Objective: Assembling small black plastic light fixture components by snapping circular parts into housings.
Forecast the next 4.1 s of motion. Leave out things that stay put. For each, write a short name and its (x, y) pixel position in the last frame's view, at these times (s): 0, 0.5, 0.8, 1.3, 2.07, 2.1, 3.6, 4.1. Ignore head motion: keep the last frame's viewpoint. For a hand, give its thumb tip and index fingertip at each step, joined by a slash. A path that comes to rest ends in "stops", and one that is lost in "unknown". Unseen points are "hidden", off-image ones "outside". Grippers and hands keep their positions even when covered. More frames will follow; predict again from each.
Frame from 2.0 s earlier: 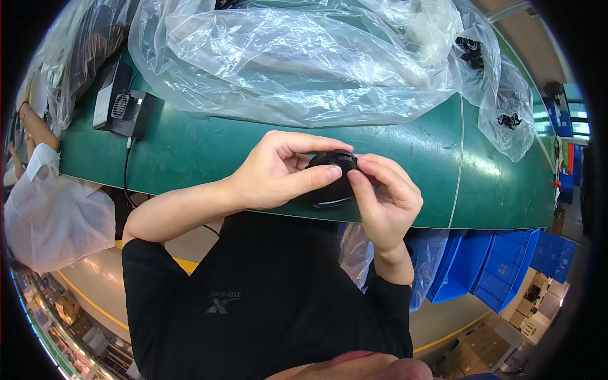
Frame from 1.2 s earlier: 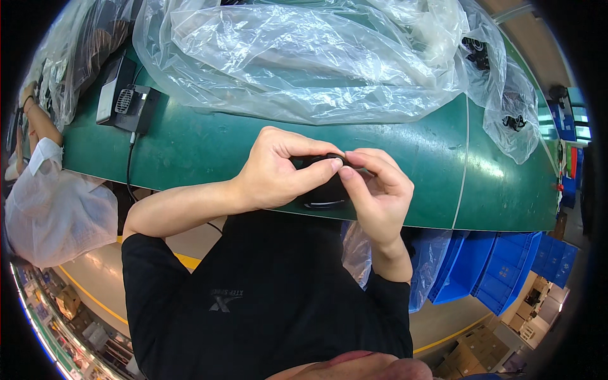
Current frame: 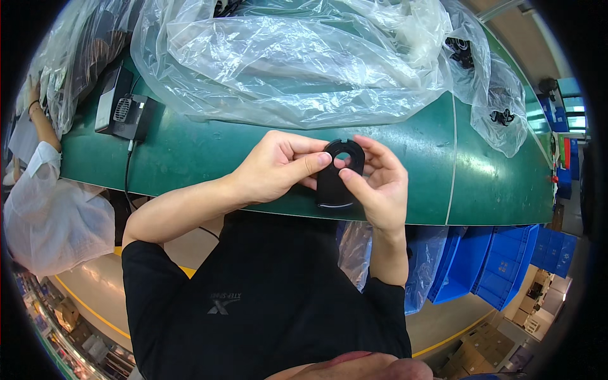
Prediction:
black plastic housing with round hole: (338, 176) (340, 180) (331, 196) (354, 253) hidden hidden hidden hidden
black plastic housing with round hole: hidden hidden hidden hidden hidden hidden outside (331, 168)
left hand: (329, 155)/(342, 152) (330, 157)/(343, 155) (331, 163)/(334, 177) (325, 152)/(336, 150) (307, 144)/(317, 140) (310, 149)/(318, 143) (324, 170)/(336, 155) (320, 146)/(334, 135)
right hand: (347, 168)/(357, 138) (352, 163)/(354, 141) (350, 168)/(346, 151) (371, 244)/(370, 230) (390, 271)/(389, 270) (395, 269)/(393, 267) outside (353, 152)/(348, 130)

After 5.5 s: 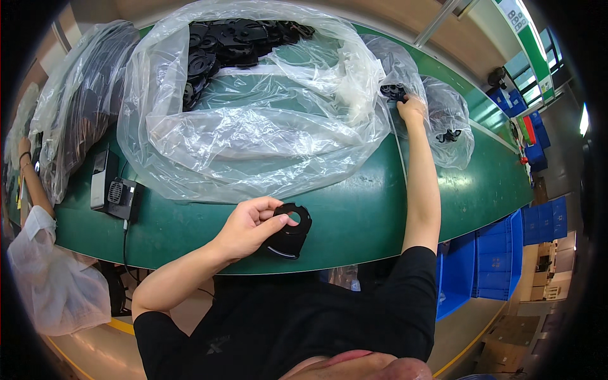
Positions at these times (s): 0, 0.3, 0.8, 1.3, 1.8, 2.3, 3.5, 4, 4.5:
black plastic housing with round hole: (288, 232) (289, 228) (294, 216) (290, 230) (299, 231) (297, 235) (294, 233) (295, 237) (295, 238)
small black circular insert: hidden (409, 104) (325, 183) (291, 204) (300, 214) hidden hidden hidden hidden
left hand: (286, 217)/(291, 214) (285, 213)/(291, 208) (280, 201)/(292, 195) (284, 209)/(297, 204) (292, 220)/(299, 211) (285, 218)/(293, 211) (287, 217)/(293, 213) (287, 220)/(295, 216) (287, 222)/(295, 218)
right hand: (401, 103)/(406, 96) (407, 107)/(411, 98) (341, 186)/(336, 173) (304, 232)/(298, 219) (310, 217)/(306, 209) (445, 143)/(446, 142) (455, 135)/(459, 133) (456, 141)/(458, 138) (455, 143)/(456, 143)

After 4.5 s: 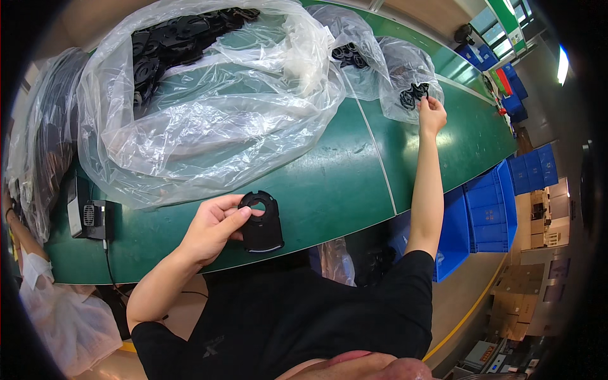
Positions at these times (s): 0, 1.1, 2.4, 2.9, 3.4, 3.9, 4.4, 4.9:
black plastic housing with round hole: (261, 223) (260, 211) (261, 213) (264, 225) (262, 229) (262, 229) (262, 227) (257, 208)
thin black plastic snap ring: (423, 92) (307, 188) (256, 198) (265, 209) (266, 212) (266, 213) (265, 210) (255, 194)
right hand: (423, 97)/(424, 98) (308, 201)/(307, 173) (265, 213)/(255, 176) (262, 205)/(258, 191) (259, 204)/(256, 196) (259, 202)/(255, 200) (263, 199)/(255, 191) (266, 204)/(263, 174)

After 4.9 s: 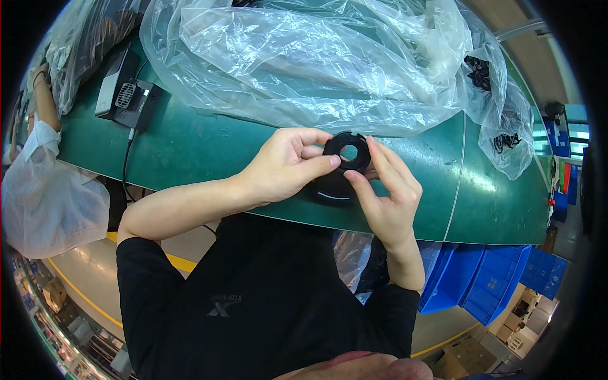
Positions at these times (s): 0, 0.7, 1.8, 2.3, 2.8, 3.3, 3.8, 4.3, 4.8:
black plastic housing with round hole: (342, 169) (347, 164) (341, 165) (344, 175) (325, 187) (321, 189) (345, 181) stops
thin black plastic snap ring: (349, 153) (355, 154) (346, 154) (350, 160) (335, 165) hidden hidden hidden hidden
left hand: (338, 157)/(346, 151) (336, 170)/(349, 147) (334, 171)/(344, 153) (341, 183)/(355, 144) (338, 165)/(344, 158) (335, 164)/(342, 160) (340, 156)/(353, 154) (344, 160)/(355, 159) (343, 157)/(356, 160)
right hand: (353, 170)/(370, 137) (358, 175)/(368, 164) (354, 169)/(373, 145) (369, 168)/(373, 156) (350, 173)/(352, 164) (345, 170)/(341, 165) (368, 158)/(363, 155) (365, 169)/(366, 149) (359, 175)/(363, 150)

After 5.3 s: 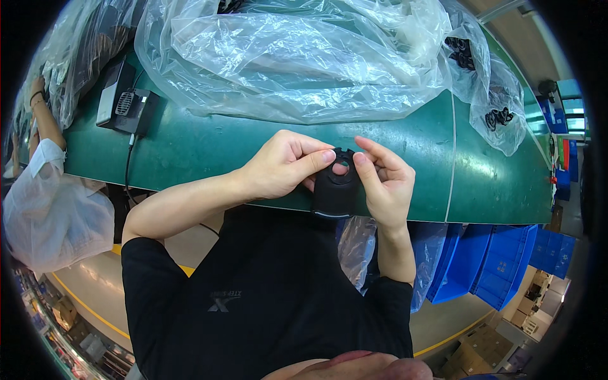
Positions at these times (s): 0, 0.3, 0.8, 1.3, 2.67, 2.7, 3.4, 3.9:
black plastic housing with round hole: (335, 184) (336, 189) (379, 261) hidden hidden hidden hidden hidden
black plastic housing with round hole: hidden hidden hidden hidden outside outside outside (320, 83)
left hand: (333, 151)/(345, 159) (332, 162)/(344, 167) (321, 144)/(333, 139) (312, 125)/(329, 127) (324, 171)/(335, 160) (323, 171)/(334, 160) (323, 163)/(330, 155) (308, 134)/(308, 72)
right hand: (357, 158)/(355, 141) (360, 178)/(359, 160) (391, 253)/(389, 244) (384, 273)/(381, 274) outside outside outside (326, 95)/(334, 85)

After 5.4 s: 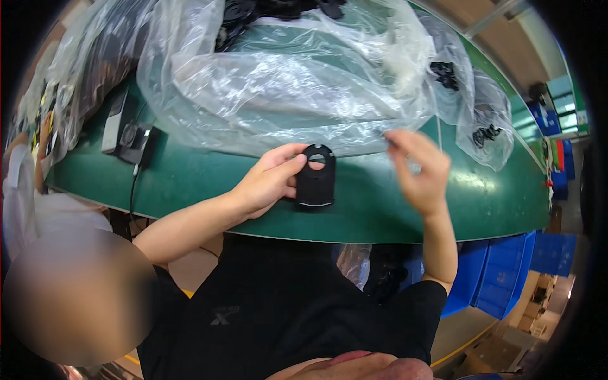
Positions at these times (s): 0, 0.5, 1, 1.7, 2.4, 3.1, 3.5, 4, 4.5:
black plastic housing with round hole: (316, 177) (313, 184) (325, 192) (321, 195) (318, 198) (318, 196) (317, 192) (316, 187) (323, 187)
small black circular insert: (388, 138) (318, 163) (330, 173) hidden hidden hidden hidden hidden hidden
thin black plastic snap ring: hidden hidden hidden hidden (486, 135) (458, 147) (365, 185) (361, 184) (355, 180)
left hand: (304, 155)/(317, 151) (310, 165)/(320, 159) (320, 177)/(331, 167) unknown
right hand: (396, 145)/(397, 130) (328, 193)/(324, 169) (339, 177)/(336, 166) (484, 140)/(487, 141) (487, 138)/(488, 139) (467, 148)/(466, 142) (372, 182)/(361, 177) (357, 196)/(375, 164) (351, 192)/(366, 158)

